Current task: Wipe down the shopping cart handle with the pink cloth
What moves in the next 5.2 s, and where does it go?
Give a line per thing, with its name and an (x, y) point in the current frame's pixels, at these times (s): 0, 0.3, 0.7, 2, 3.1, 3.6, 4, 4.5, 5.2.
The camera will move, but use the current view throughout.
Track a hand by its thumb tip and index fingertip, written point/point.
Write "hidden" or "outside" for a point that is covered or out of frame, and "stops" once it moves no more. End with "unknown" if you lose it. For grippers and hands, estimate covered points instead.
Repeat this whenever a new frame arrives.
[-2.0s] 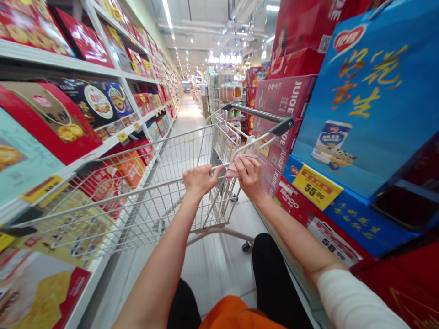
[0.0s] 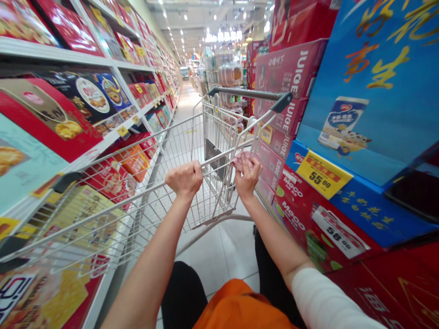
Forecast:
pink cloth: (242, 162) (248, 158) (235, 188) (227, 179) (206, 163) (212, 164) (231, 171) (225, 165) (194, 189)
metal shopping cart: (184, 183) (185, 183) (185, 183) (184, 188) (175, 191) (178, 190) stops
left hand: (194, 162)/(194, 172) (195, 162)/(195, 172) (195, 162)/(195, 173) (195, 163)/(196, 173) (166, 177)/(167, 196) (165, 189)/(168, 199) (170, 189)/(173, 197) stops
right hand: (238, 166)/(240, 155) (242, 163)/(242, 152) (235, 189)/(230, 181) (229, 183)/(224, 176) (211, 161)/(213, 160) (217, 168)/(210, 159) (231, 177)/(229, 165) (224, 171)/(224, 160) (199, 197)/(190, 193)

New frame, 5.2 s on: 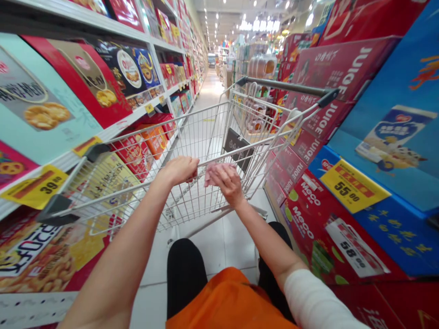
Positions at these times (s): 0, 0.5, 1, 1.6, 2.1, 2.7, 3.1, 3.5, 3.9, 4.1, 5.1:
pink cloth: (215, 174) (222, 172) (231, 185) (222, 189) (239, 179) (243, 185) (266, 160) (267, 166) (244, 194) (245, 191) (232, 203)
metal shopping cart: (202, 172) (203, 168) (207, 168) (212, 162) stops
left hand: (193, 169)/(193, 177) (194, 168)/(194, 178) (210, 158)/(210, 156) (214, 159)/(217, 156) (212, 161)/(214, 158) stops
right hand: (218, 182)/(210, 176) (224, 177)/(218, 171) (231, 189)/(226, 183) (217, 195)/(214, 190) (236, 183)/(231, 178) (242, 187)/(238, 184) (261, 166)/(261, 159) (266, 172)/(263, 165) (242, 196)/(238, 192) (244, 193)/(242, 190) (233, 207)/(228, 200)

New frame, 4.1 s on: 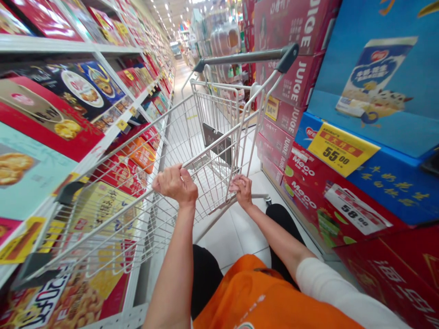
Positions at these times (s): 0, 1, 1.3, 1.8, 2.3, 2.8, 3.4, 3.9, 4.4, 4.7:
pink cloth: (236, 184) (226, 199) (221, 184) (220, 191) (212, 197) (206, 189) (213, 142) (192, 165) (172, 180) (205, 152)
metal shopping cart: (186, 171) (182, 172) (182, 174) (175, 179) (166, 184) (171, 178) (167, 179) (171, 178) stops
left hand: (180, 170)/(184, 168) (181, 169)/(185, 167) (183, 170)/(186, 168) (184, 172)/(188, 169) (183, 182)/(186, 167) (151, 197)/(157, 193) (102, 210)/(114, 209) (111, 212)/(121, 214) (141, 206)/(146, 217) (137, 207)/(138, 220)
right hand: (236, 185)/(232, 183) (228, 203)/(222, 197) (218, 192)/(215, 185) (216, 198)/(214, 190) (210, 205)/(203, 199) (203, 198)/(197, 192) (206, 144)/(211, 141) (169, 178)/(168, 179) (171, 181)/(175, 180) (200, 149)/(201, 148)

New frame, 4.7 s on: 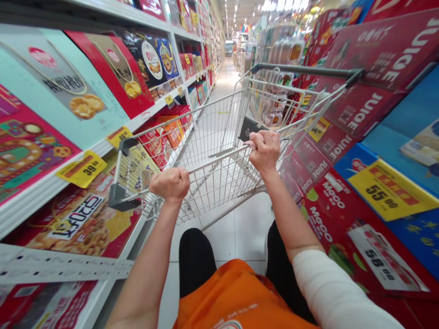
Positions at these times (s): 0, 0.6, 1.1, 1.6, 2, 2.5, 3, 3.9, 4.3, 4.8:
pink cloth: (252, 144) (242, 148) (245, 142) (229, 154) (223, 184) (219, 186) (219, 183) (231, 178) (225, 201) (213, 206)
left hand: (181, 170)/(179, 181) (195, 161)/(197, 162) (197, 160)/(199, 165) (198, 159)/(200, 165) (199, 159)/(201, 165) (202, 161)/(203, 168) (203, 163)/(204, 168) (208, 164)/(208, 167) stops
right hand: (251, 141)/(249, 140) (238, 159)/(234, 149) (242, 154)/(239, 144) (226, 167)/(222, 160) (223, 186)/(218, 183) (215, 189)/(212, 185) (216, 187)/(212, 184) (229, 188)/(226, 181) (225, 205)/(220, 200) (214, 211)/(208, 208)

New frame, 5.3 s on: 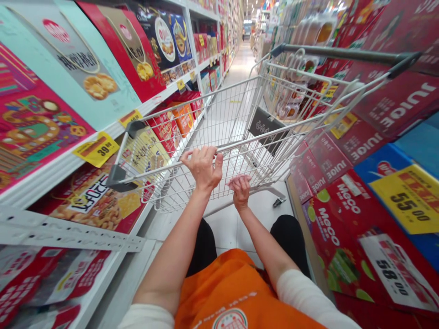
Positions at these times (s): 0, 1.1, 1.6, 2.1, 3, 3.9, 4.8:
pink cloth: (237, 183) (253, 184) (257, 140) (278, 128) (207, 162) (149, 189) (161, 194)
metal shopping cart: (226, 144) (228, 143) (227, 148) (227, 148) (227, 155) (221, 154) (222, 152)
left hand: (221, 153)/(220, 157) (223, 153)/(222, 156) (220, 156)/(224, 156) (142, 157)/(155, 165) (133, 148)/(163, 148) (107, 166)/(149, 158) (149, 156)/(171, 173)
right hand: (236, 187)/(233, 183) (248, 188)/(253, 182) (256, 147)/(250, 139) (279, 128)/(280, 129) (208, 159)/(208, 159) (141, 202)/(130, 199) (159, 210)/(154, 208)

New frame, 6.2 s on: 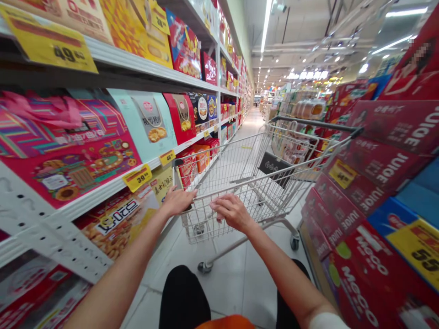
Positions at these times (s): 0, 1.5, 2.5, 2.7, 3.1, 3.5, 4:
pink cloth: (219, 207) (244, 199) (223, 209) (219, 223) (210, 218) (199, 215) (196, 222)
left hand: (194, 194)/(195, 202) (203, 189)/(200, 200) (199, 195)/(198, 204) (200, 196)/(199, 205) (201, 197)/(200, 206) (188, 191)/(188, 202) (193, 193)/(192, 205)
right hand: (217, 211)/(212, 205) (243, 207)/(238, 200) (221, 217)/(214, 211) (218, 225)/(211, 219) (210, 225)/(201, 221) (201, 223)/(190, 218) (196, 230)/(186, 226)

